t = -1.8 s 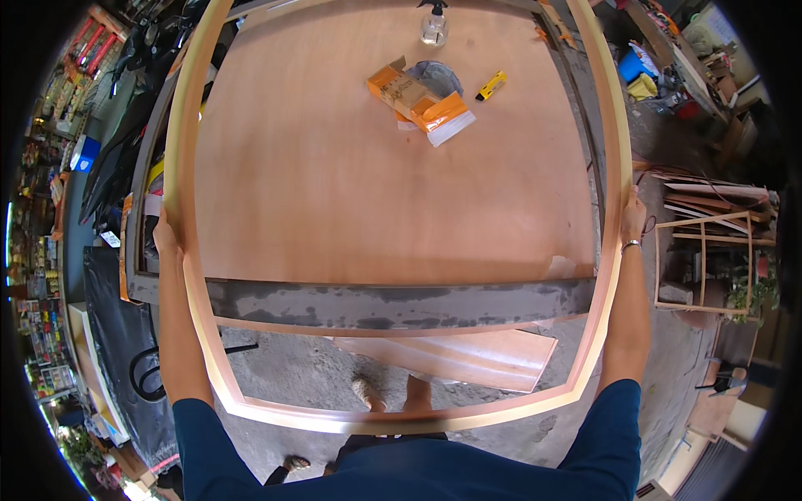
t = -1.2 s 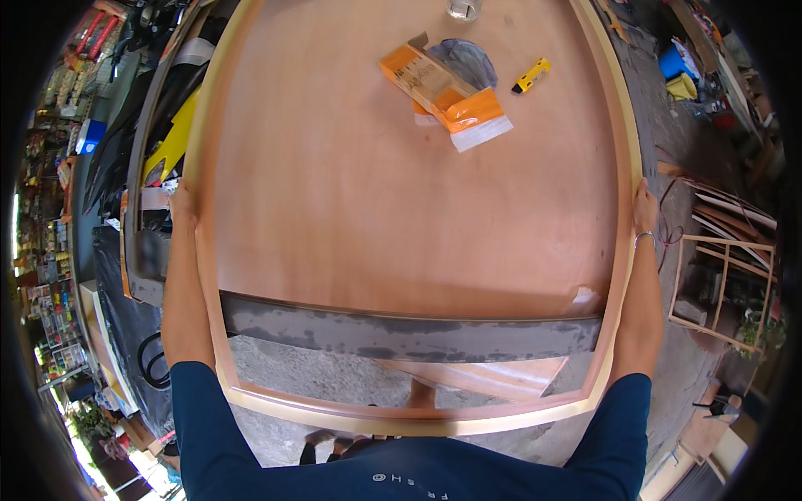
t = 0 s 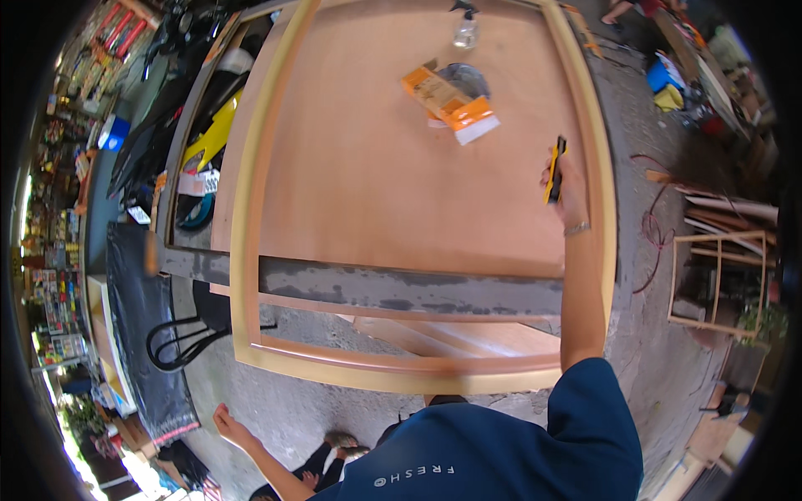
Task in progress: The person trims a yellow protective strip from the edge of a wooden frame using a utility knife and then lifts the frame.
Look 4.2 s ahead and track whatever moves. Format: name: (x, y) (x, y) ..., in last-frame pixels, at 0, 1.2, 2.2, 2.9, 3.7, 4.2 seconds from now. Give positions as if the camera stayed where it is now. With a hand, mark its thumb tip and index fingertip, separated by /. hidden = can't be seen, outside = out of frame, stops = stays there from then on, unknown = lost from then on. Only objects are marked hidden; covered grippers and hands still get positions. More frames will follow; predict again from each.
yellow and black utility knife: (554, 172) (659, 432) (731, 212) (586, 38) (556, 13) (547, 4)
left hand: (220, 408)/(225, 404) (580, 413)/(577, 410) (658, 221)/(656, 225) (612, 164)/(616, 166) (597, 156)/(596, 159) (596, 151)/(601, 149)
right hand: (560, 160)/(552, 156) (664, 439)/(667, 420) (735, 210)/(728, 198) (580, 24)/(577, 26) (546, 6)/(551, 6) (546, 5)/(550, 5)

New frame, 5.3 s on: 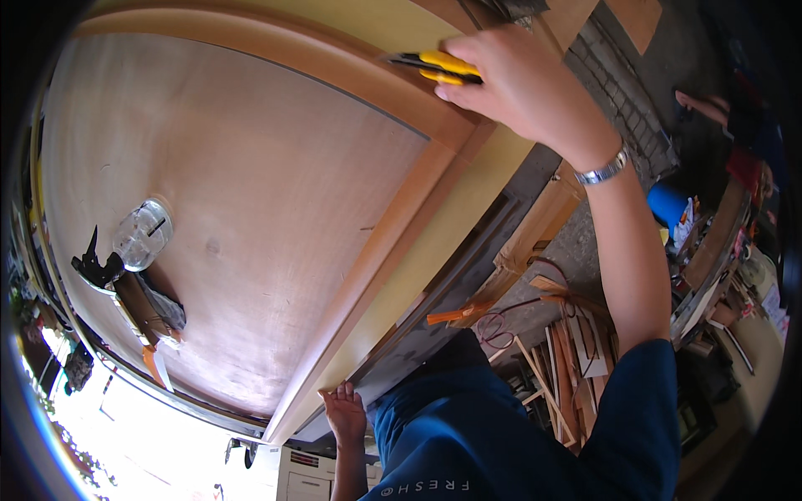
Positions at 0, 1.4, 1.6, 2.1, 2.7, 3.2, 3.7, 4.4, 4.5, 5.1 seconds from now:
yellow and black utility knife: (449, 69) (466, 207) (467, 206) (465, 206) (464, 205) (457, 214) (451, 225) (482, 168) (482, 172) (474, 183)
left hand: (317, 391)/(333, 384) (319, 390)/(333, 380) (319, 390)/(334, 379) (321, 390)/(335, 379) (323, 389)/(335, 379) (324, 389)/(336, 379) (324, 389)/(337, 379) (306, 413)/(315, 403) stops
right hand: (444, 87)/(455, 65) (470, 165)/(495, 136) (468, 164)/(496, 134) (465, 167)/(498, 133) (465, 163)/(496, 130) (458, 174)/(491, 136) (450, 186)/(479, 147) (467, 143)/(498, 110) (467, 144)/(494, 113) (461, 160)/(499, 125)

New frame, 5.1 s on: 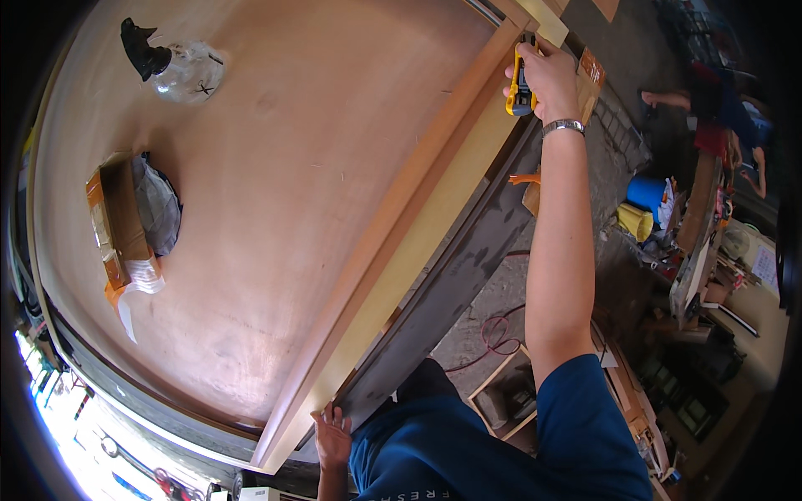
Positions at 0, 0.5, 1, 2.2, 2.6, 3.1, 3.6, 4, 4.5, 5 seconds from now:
yellow and black utility knife: (523, 76) (516, 84) (509, 95) (488, 135) (479, 150) (463, 174) (448, 200) (436, 223) (453, 202) (437, 205)
left hand: (309, 416)/(320, 405) (310, 417)/(318, 407) (310, 417)/(320, 406) (312, 417)/(323, 407) (310, 421)/(321, 410) (309, 424)/(319, 414) (306, 430)/(315, 421) (304, 435)/(312, 425) (293, 459)/(301, 454) (266, 463)/(268, 457)
right hand: (519, 45)/(534, 39) (514, 52)/(531, 44) (509, 60)/(524, 50) (486, 97)/(507, 81) (477, 114)/(500, 96) (461, 137)/(472, 114) (445, 164)/(449, 138) (431, 189)/(437, 159) (439, 176)/(461, 148) (424, 181)/(458, 148)

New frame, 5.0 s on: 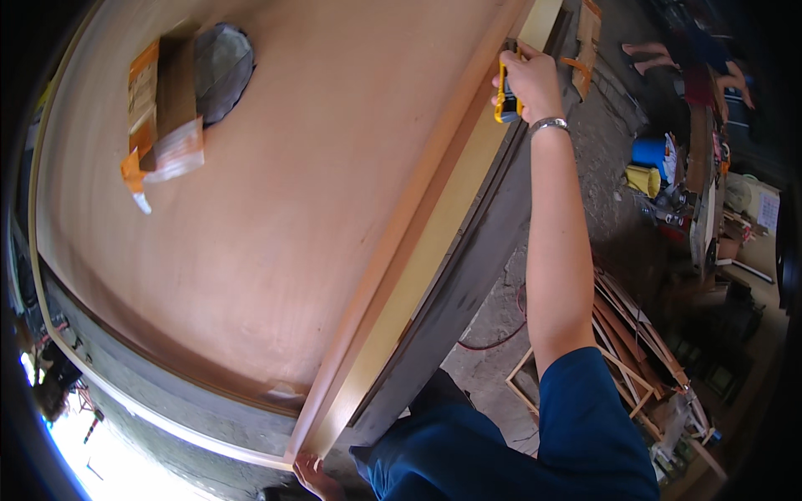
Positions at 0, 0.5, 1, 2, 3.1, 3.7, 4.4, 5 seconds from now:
yellow and black utility knife: (508, 85) (506, 88) (503, 96) (493, 117) (477, 149) (470, 170) (457, 191) (447, 216)
left hand: (302, 458)/(304, 451) (301, 452)/(297, 447) (304, 458)/(296, 452) (308, 465)/(293, 454) (304, 465)/(297, 457) (286, 466)/(293, 464) stops
right hand: (501, 55)/(516, 42) (506, 59)/(513, 46) (503, 66)/(505, 59) (490, 87)/(507, 70) (476, 120)/(492, 99) (468, 139)/(487, 113) (453, 161)/(476, 133) (442, 187)/(464, 154)

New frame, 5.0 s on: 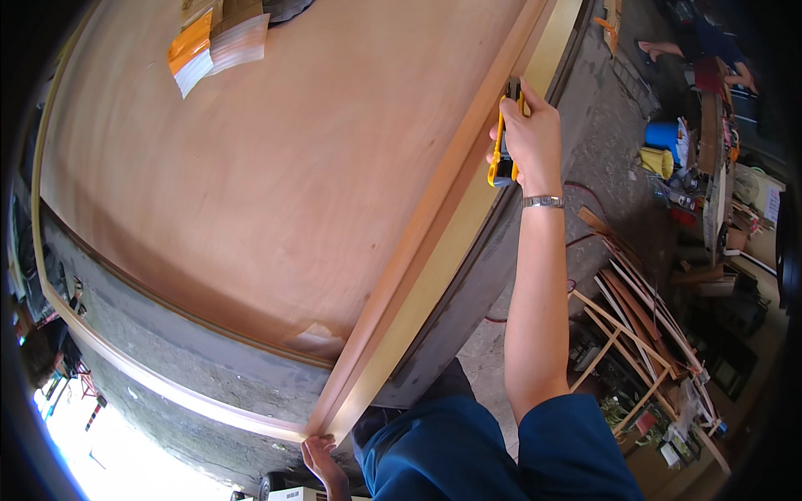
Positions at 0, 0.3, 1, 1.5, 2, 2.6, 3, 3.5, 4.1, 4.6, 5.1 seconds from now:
yellow and black utility knife: (506, 135) (501, 146) (493, 163) (496, 157) (491, 157) (482, 180) (473, 197) (459, 220) (447, 246) (437, 266) (425, 286)
left hand: (306, 441)/(316, 437) (305, 441)/(316, 437) (300, 445)/(310, 444) (244, 437)/(232, 434) (230, 421)/(225, 410) (230, 421)/(225, 411) (232, 420)/(223, 411) (231, 418)/(225, 408) stops
right hand: (505, 102)/(518, 82) (500, 114)/(515, 91) (489, 131)/(506, 106) (489, 127)/(502, 102) (489, 130)/(507, 101) (478, 150)/(495, 123) (470, 172)/(490, 137) (458, 192)/(479, 160) (444, 220)/(469, 184) (433, 243)/(457, 205) (419, 263)/(445, 226)

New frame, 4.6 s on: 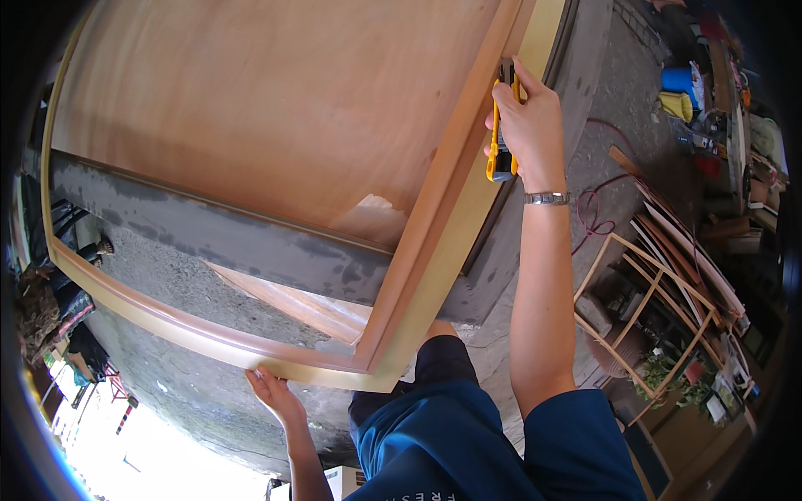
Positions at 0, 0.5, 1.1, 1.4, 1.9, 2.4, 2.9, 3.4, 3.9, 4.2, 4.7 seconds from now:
yellow and black utility knife: (504, 124) (494, 146) (482, 173) (478, 184) (477, 184) (475, 190) (460, 218) (446, 246) (435, 269) (429, 284) (418, 303)
right hand: (500, 89)/(514, 66) (489, 109)/(506, 84) (477, 137)/(495, 108) (476, 153)/(491, 119) (475, 153)/(490, 120) (474, 158)/(491, 124) (459, 188)/(475, 152) (442, 219)/(461, 182) (431, 244)/(451, 207) (426, 259)/(446, 222) (416, 280)/(435, 245)

